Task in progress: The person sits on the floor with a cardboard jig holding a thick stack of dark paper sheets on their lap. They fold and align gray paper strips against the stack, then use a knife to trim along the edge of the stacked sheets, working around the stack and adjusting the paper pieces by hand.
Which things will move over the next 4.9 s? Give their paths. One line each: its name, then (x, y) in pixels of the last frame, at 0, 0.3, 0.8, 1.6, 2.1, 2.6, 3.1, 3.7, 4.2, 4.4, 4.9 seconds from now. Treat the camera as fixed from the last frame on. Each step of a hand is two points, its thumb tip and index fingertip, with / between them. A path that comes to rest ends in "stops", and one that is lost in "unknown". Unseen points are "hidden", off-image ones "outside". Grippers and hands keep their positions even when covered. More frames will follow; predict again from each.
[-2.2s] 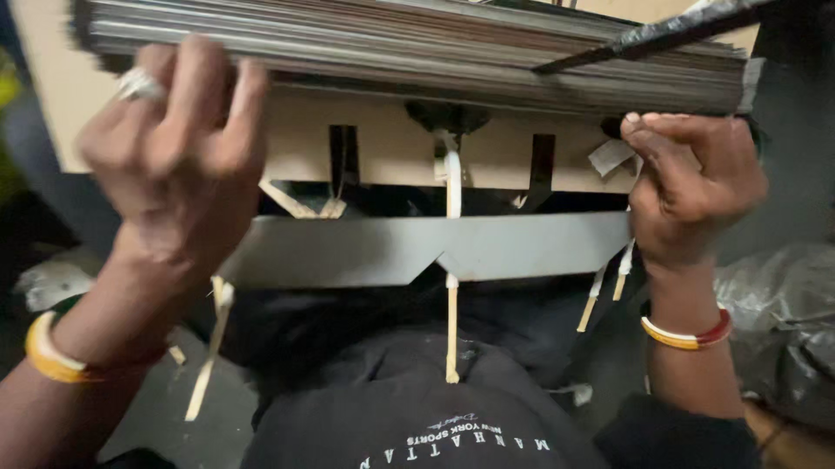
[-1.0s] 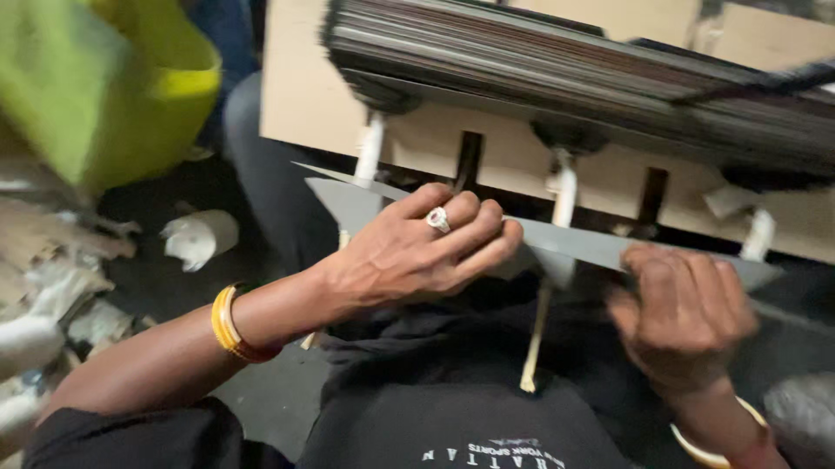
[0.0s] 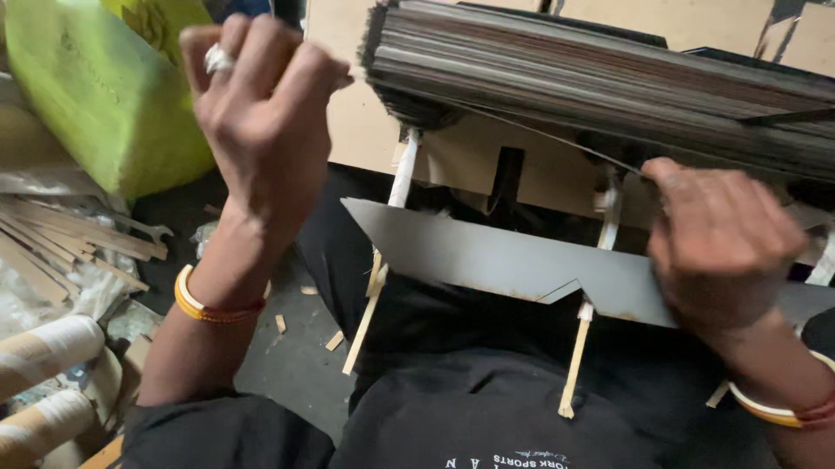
knife with black taped handle: (793, 117) (793, 117) outside outside outside outside (738, 110) hidden hidden hidden (753, 106)
gray notched strip: (587, 151) (605, 131) (580, 112) (599, 134) (590, 134) (621, 140) (614, 134) (616, 138) (616, 139) (621, 138) hidden
left hand: (335, 72)/(322, 76) (332, 71)/(326, 74) (512, 102)/(543, 56) (543, 121)/(537, 118) (549, 121)/(543, 121) (562, 120)/(556, 121) (443, 100)/(450, 107) (424, 114)/(431, 113) (435, 111)/(449, 116) (433, 113)/(459, 101) (549, 296)/(548, 228)
right hand: (679, 178)/(670, 156) (715, 167)/(717, 155) (684, 165)/(696, 145) (823, 190)/(834, 168) (801, 230)/(831, 220) (773, 267)/(790, 266) outside (803, 195)/(794, 200) (803, 208)/(792, 206) (807, 211)/(790, 187) (582, 297)/(625, 244)

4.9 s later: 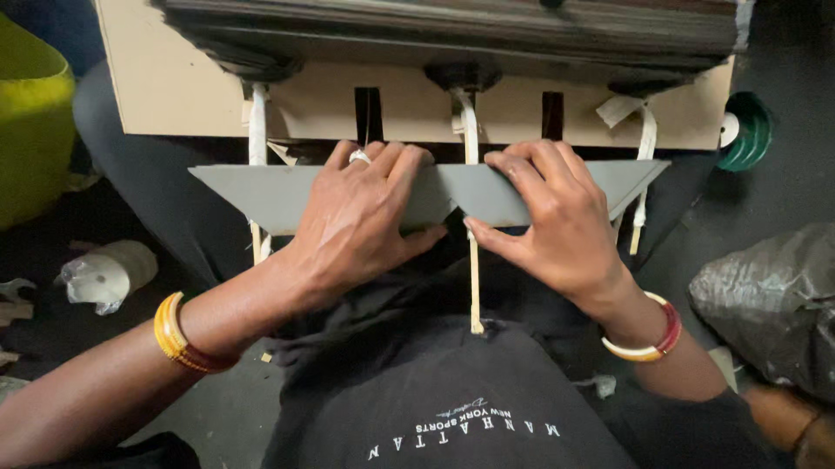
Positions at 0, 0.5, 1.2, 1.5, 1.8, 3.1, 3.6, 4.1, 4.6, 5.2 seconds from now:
gray notched strip: (450, 186) (458, 181) (491, 116) (501, 86) (500, 100) (487, 59) (480, 60) (474, 50) (465, 55) (464, 47)
left hand: (440, 232)/(419, 162) (436, 238)/(421, 153) (460, 127)/(469, 98) (481, 72)/(483, 65) (472, 93)/(486, 77) (434, 52)/(456, 21) (424, 39)/(448, 21) (285, 35)/(319, 1) (264, 52)/(283, 27) (310, 73)/(335, 26)
right hand: (469, 225)/(493, 161) (473, 214)/(514, 153) (743, 92)/(742, 72) (772, 83)/(762, 62) (761, 88)/(754, 74) (743, 80)/(736, 70) (737, 85)/(730, 73) (705, 79)/(692, 73) (685, 88)/(677, 94) (666, 88)/(658, 84)

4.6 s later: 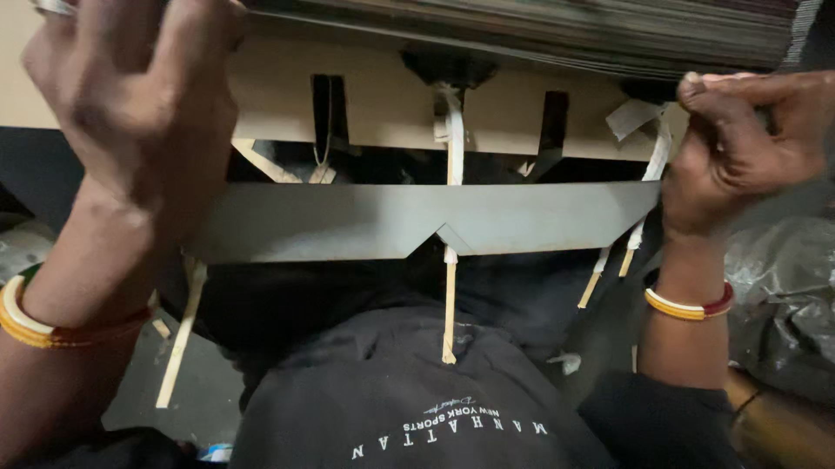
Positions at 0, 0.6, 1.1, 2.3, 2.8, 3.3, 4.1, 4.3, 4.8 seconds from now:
gray notched strip: (442, 208) (442, 208) (437, 193) (359, 53) (379, 34) (405, 38) (441, 44) stops
left hand: (193, 29)/(214, 2) (252, 66)/(280, 9) (412, 243)/(398, 166) outside outside outside outside/(17, 12) (115, 18)/(115, 32) (138, 33)/(168, 21)
right hand: (695, 96)/(687, 102) (677, 101)/(669, 97) (460, 232)/(487, 171) (517, 124)/(507, 93) (530, 80)/(504, 51) (545, 74)/(522, 36) (553, 52)/(558, 61) (580, 82)/(575, 72) (610, 76)/(600, 91)

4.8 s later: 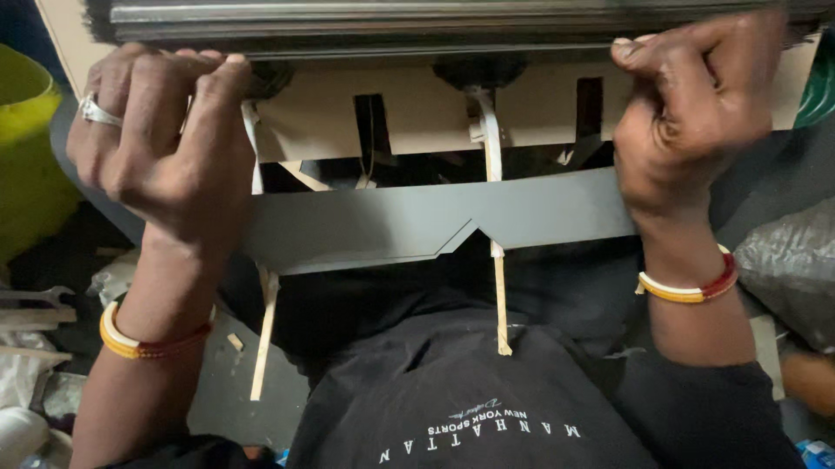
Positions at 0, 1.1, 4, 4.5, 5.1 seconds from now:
pile of gray notched strips: (470, 207) (476, 199) (474, 188) (484, 194) (489, 192)
left hand: (210, 80)/(233, 67) (455, 237)/(439, 166) unknown
right hand: (641, 53)/(632, 69) (509, 246)/(521, 166) (509, 241)/(535, 154) (508, 242)/(540, 159) (523, 236)/(536, 160)

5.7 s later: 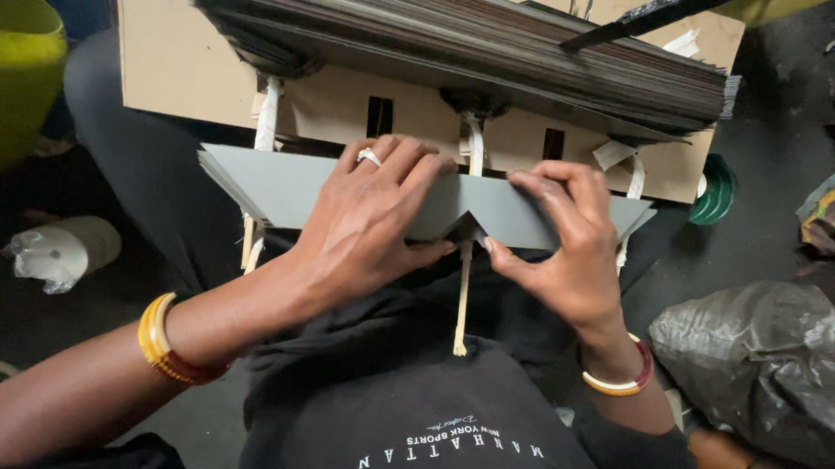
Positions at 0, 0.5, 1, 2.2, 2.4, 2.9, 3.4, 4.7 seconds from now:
knife with black taped handle: (646, 20) (646, 20) (646, 20) (646, 20) (646, 20) (646, 20) hidden (785, 202)
gray notched strip: (466, 195) (462, 212) (506, 136) (494, 158) (507, 121) (502, 132) (483, 132) (513, 130)
pile of gray notched strips: (466, 198) (467, 219) stops
left hand: (444, 248)/(447, 160) (380, 213)/(421, 199) (461, 158)/(492, 132) (483, 154)/(538, 143) (517, 103)/(580, 90) (503, 131)/(568, 108) (439, 132)/(536, 103) (475, 117)/(564, 105)
right hand: (493, 244)/(519, 182) (550, 232)/(553, 203) (740, 153)/(739, 141) (726, 153)/(729, 153) (728, 150)/(725, 148) (728, 146)/(744, 140) (720, 166)/(736, 155) (756, 205)/(780, 208)

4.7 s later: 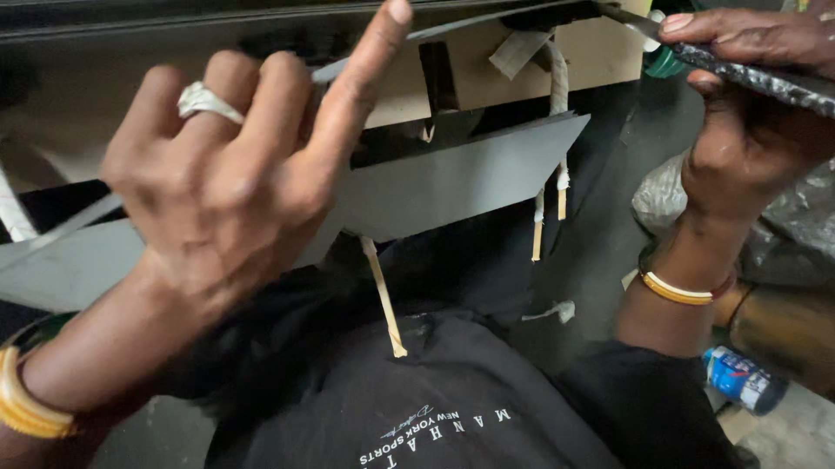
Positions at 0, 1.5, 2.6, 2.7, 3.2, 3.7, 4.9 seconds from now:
knife with black taped handle: (724, 68) (596, 59) (519, 103) (506, 107) (501, 101) (715, 128) hidden
gray notched strip: (326, 73) (301, 15) (278, 14) (284, 11) (291, 22) hidden hidden
pile of gray notched strips: (355, 202) (355, 202) (355, 202) (355, 202) (355, 202) (340, 190) (354, 186)
left hand: (266, 71)/(380, 9) (184, 24)/outside outside outside outside (313, 260)/(253, 127) (324, 261)/(284, 159)
right hand: (701, 56)/(731, 55) (595, 47)/(591, 29) (535, 65)/(542, 54) (528, 71)/(535, 60) (512, 79)/(528, 62) (685, 65)/(693, 42) (379, 230)/(380, 140)

